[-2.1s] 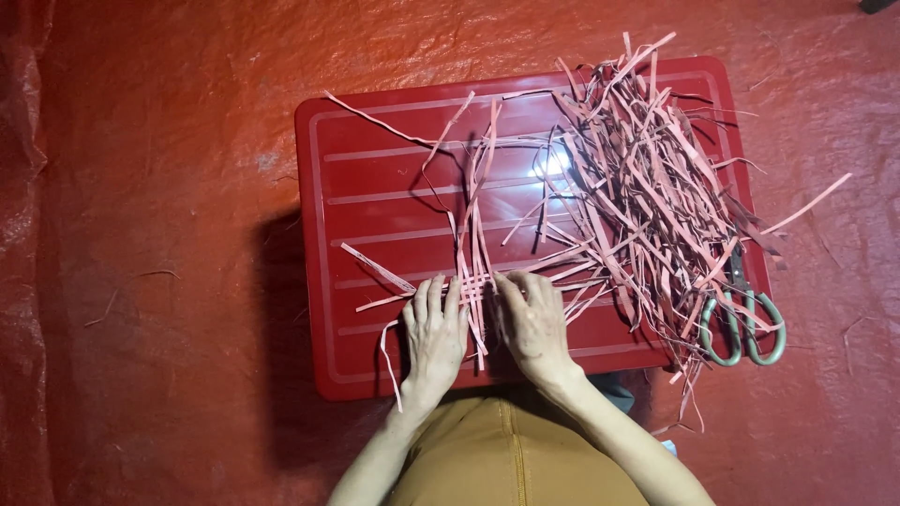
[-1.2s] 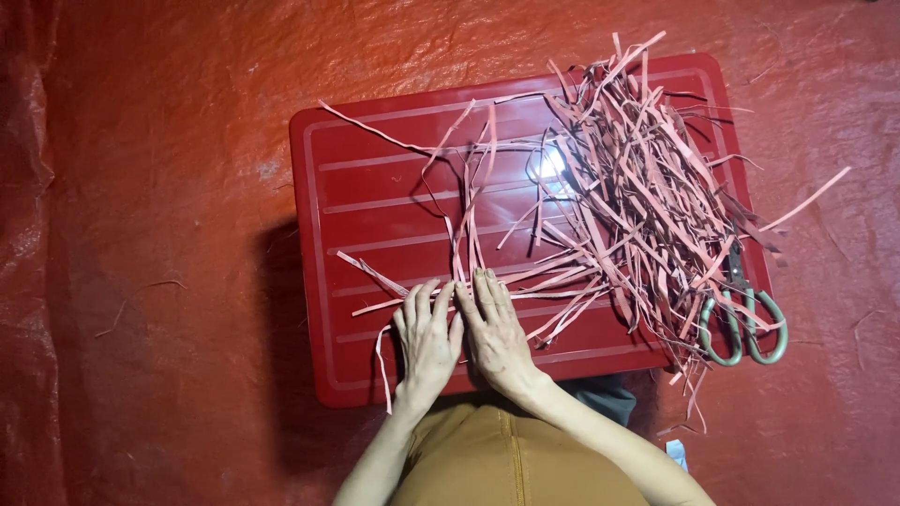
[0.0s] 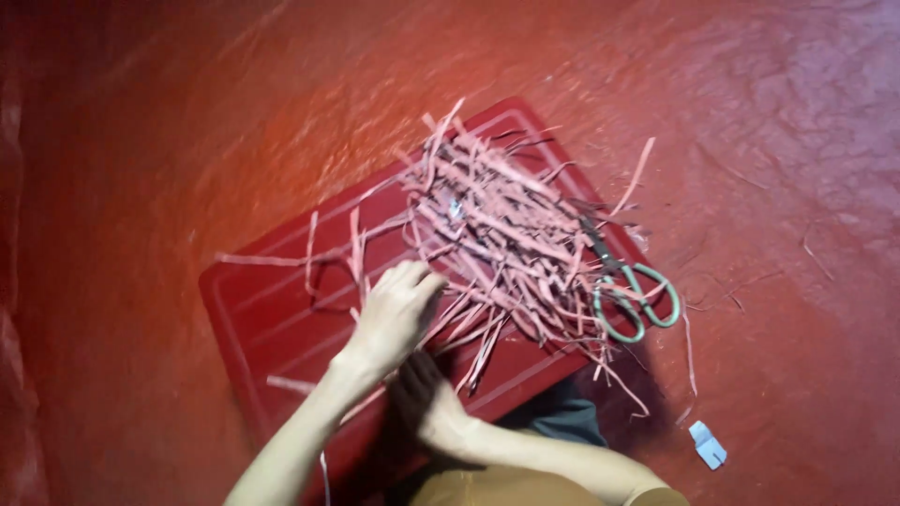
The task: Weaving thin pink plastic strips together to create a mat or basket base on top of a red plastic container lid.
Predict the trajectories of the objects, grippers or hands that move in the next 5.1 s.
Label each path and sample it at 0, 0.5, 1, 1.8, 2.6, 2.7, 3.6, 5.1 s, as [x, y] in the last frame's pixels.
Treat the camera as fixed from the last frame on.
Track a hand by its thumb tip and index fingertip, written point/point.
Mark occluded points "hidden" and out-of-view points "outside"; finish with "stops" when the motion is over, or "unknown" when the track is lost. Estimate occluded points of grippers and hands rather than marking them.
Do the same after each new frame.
left hand: [436, 296]/[440, 291] [470, 239]/[480, 231] [537, 196]/[543, 196] [573, 194]/[569, 190] [526, 199]/[578, 185] [500, 188]/[552, 176] [493, 254]/[495, 263] [346, 294]/[357, 283]
right hand: [398, 399]/[388, 381] [408, 421]/[387, 378] [416, 369]/[406, 351] [415, 366]/[411, 351] [414, 359]/[397, 323] [415, 363]/[397, 325] [413, 363]/[393, 327] [415, 376]/[394, 333]

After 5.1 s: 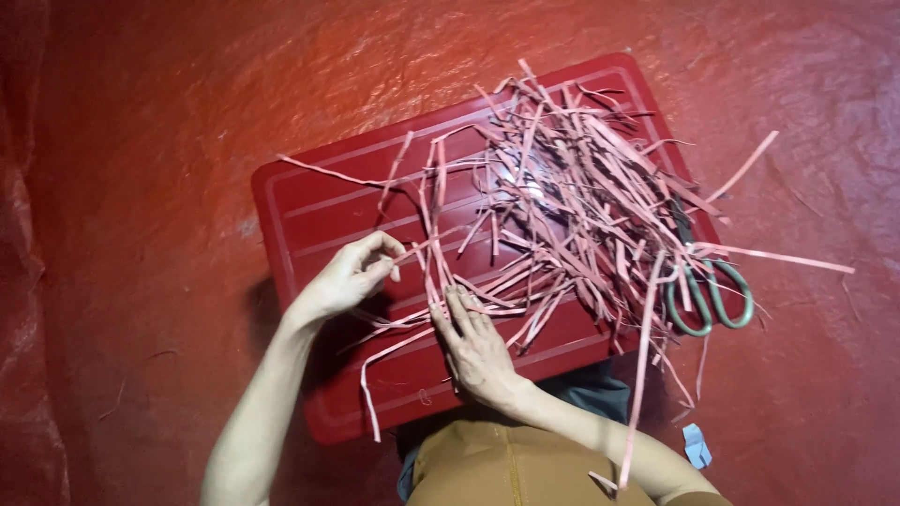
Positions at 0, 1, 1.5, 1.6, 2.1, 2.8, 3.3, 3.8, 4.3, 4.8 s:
thin pink plastic strip: [641, 363] [655, 279] [636, 253] [521, 201] [412, 284] [462, 320] [328, 277] [345, 270] [366, 263] [384, 248]
left hand: [391, 263]/[402, 253] [666, 286]/[640, 293] [529, 267]/[584, 268] [430, 252]/[474, 218] [476, 311]/[482, 282] [567, 332]/[563, 288] [361, 281]/[396, 254] [402, 265]/[419, 258] [384, 262]/[402, 250] [393, 242]/[405, 240]
right hand: [450, 353]/[433, 308] [453, 329]/[452, 324] [448, 345]/[446, 337] [452, 343]/[430, 299] [446, 348]/[449, 335] [449, 338]/[428, 303] [447, 344]/[427, 300] stops

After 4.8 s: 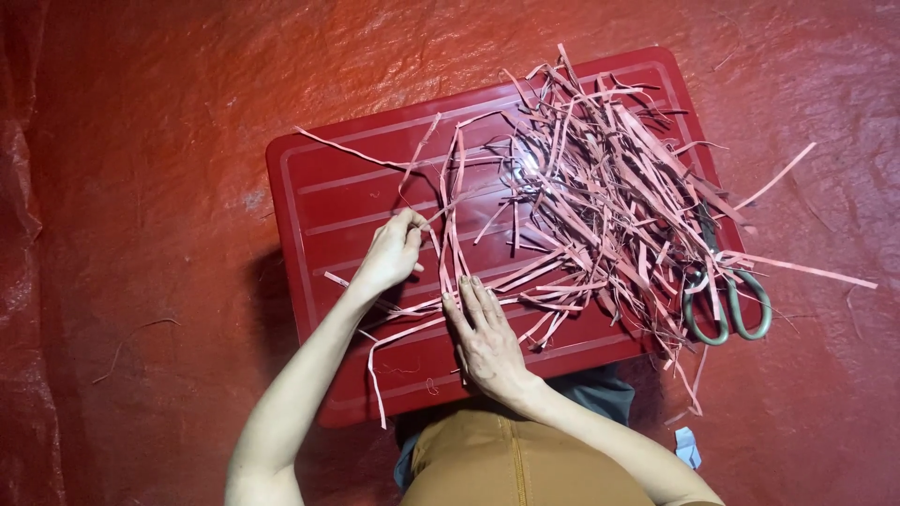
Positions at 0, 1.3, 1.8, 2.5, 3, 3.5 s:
thin pink plastic strip: [404, 238] [421, 276] [408, 268] [417, 265] [449, 259] [436, 235]
left hand: [415, 233]/[427, 232] [437, 240]/[450, 238] [435, 254]/[446, 251] [413, 257]/[420, 247] [462, 289]/[472, 279] [448, 247]/[450, 245]

